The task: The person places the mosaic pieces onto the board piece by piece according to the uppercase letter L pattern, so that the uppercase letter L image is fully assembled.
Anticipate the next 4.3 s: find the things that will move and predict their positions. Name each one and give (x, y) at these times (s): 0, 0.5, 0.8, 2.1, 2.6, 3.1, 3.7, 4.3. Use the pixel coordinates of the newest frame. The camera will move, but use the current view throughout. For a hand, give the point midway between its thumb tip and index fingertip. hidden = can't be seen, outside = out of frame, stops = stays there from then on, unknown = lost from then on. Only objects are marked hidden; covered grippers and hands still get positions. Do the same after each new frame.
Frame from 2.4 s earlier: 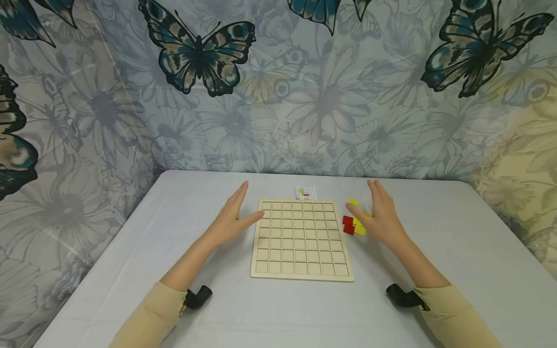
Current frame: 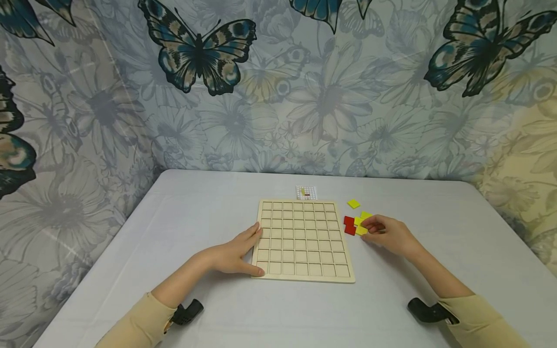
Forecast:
yellow square tile: (361, 231) (362, 231) (361, 230) (348, 224) (325, 215) (301, 212) (289, 214) (288, 214)
right hand: (370, 233) (371, 233) (371, 233) (357, 225) (334, 216) (310, 214) (298, 215) (297, 216)

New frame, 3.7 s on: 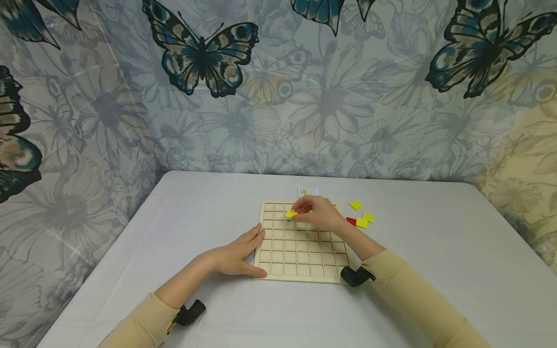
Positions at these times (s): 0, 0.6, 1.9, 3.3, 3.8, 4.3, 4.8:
right hand: (300, 216) (298, 217) (298, 217) (320, 211) (343, 208) (362, 209) (369, 217)

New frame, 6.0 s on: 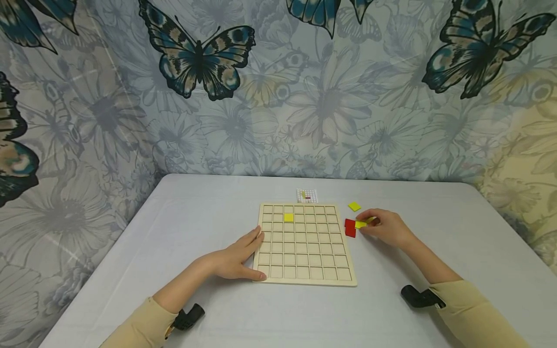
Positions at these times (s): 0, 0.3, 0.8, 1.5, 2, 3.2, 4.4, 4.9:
yellow square tile: (361, 225) (361, 225) (360, 225) (347, 221) (327, 223) (294, 229) (288, 228) (288, 229)
right hand: (368, 225) (367, 226) (368, 224) (353, 220) (334, 223) (299, 231) stops

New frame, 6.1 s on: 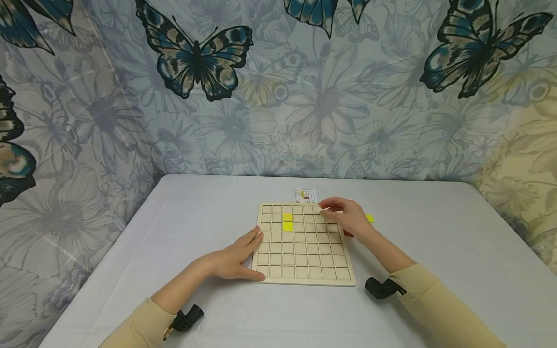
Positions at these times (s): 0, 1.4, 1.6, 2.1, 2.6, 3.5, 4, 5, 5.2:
yellow square tile: (353, 206) (353, 206) (352, 206) (353, 206) (353, 206) (351, 205) (338, 206) (306, 226) (301, 232)
right hand: (328, 209) (364, 203) (364, 204) (363, 206) (364, 207) (361, 206) (347, 207) (314, 228) (308, 233)

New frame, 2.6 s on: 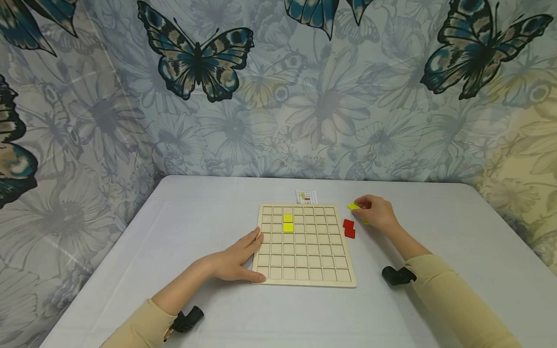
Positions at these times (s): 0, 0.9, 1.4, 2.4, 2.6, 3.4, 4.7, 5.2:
yellow square tile: (353, 207) (351, 206) (338, 208) (307, 228) (301, 233) (289, 238) stops
right hand: (364, 208) (361, 207) (348, 208) (314, 229) (309, 234) (298, 241) (307, 234) (330, 225)

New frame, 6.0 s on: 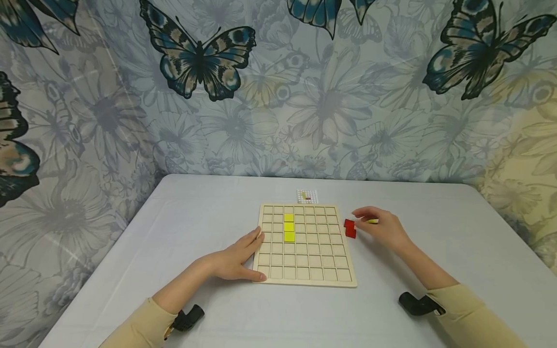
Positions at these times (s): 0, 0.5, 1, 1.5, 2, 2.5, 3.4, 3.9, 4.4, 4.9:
yellow square tile: (372, 221) (372, 221) (370, 221) (365, 225) (365, 225) (361, 225) (332, 233) (312, 241) (300, 248) (293, 250)
right hand: (363, 219) (373, 219) (376, 222) (373, 225) (374, 225) (370, 226) (340, 235) (320, 244) (308, 251) (301, 253)

